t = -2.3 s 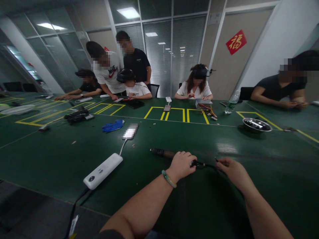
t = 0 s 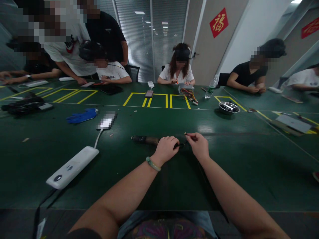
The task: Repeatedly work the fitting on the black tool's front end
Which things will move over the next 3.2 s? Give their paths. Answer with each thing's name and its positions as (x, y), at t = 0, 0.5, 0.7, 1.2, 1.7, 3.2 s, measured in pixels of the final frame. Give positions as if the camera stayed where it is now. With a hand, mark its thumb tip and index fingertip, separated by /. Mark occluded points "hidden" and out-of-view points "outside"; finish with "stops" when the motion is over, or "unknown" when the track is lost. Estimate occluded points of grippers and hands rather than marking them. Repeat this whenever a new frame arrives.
right hand: (187, 136)/(187, 136) (187, 146)/(186, 145) (185, 148)/(185, 147) (185, 147)/(184, 147) (185, 147)/(184, 147) (183, 146)/(181, 145)

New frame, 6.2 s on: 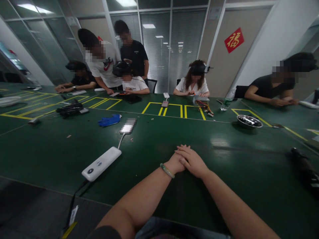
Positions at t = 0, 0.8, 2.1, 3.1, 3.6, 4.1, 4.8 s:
black corded electric screwdriver: (305, 169) (305, 169) (305, 169) hidden hidden (239, 171) (175, 149)
left hand: (191, 161)/(196, 153) (191, 161)/(195, 152) (201, 164)/(196, 165) (198, 166)/(199, 166) (199, 165)/(199, 166) (199, 165)/(200, 165) (193, 153)/(192, 146)
right hand: (181, 158)/(177, 150) (183, 160)/(180, 149) (196, 161)/(192, 153) unknown

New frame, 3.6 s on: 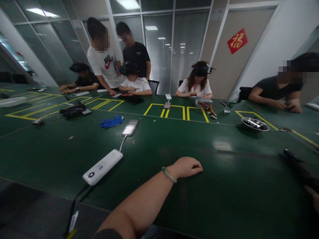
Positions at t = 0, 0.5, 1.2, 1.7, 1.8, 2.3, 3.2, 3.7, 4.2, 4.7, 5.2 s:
black corded electric screwdriver: hidden (247, 178) (179, 156) (181, 155) (181, 155) (189, 157) (197, 153) (197, 155) (198, 154) (195, 154) (192, 153)
left hand: (203, 171)/(203, 171) (204, 171)/(204, 171) (197, 157)/(196, 150) (199, 165)/(196, 151) (198, 164)/(196, 151) (196, 164)/(197, 154) (200, 161)/(202, 151) (200, 165)/(202, 161) stops

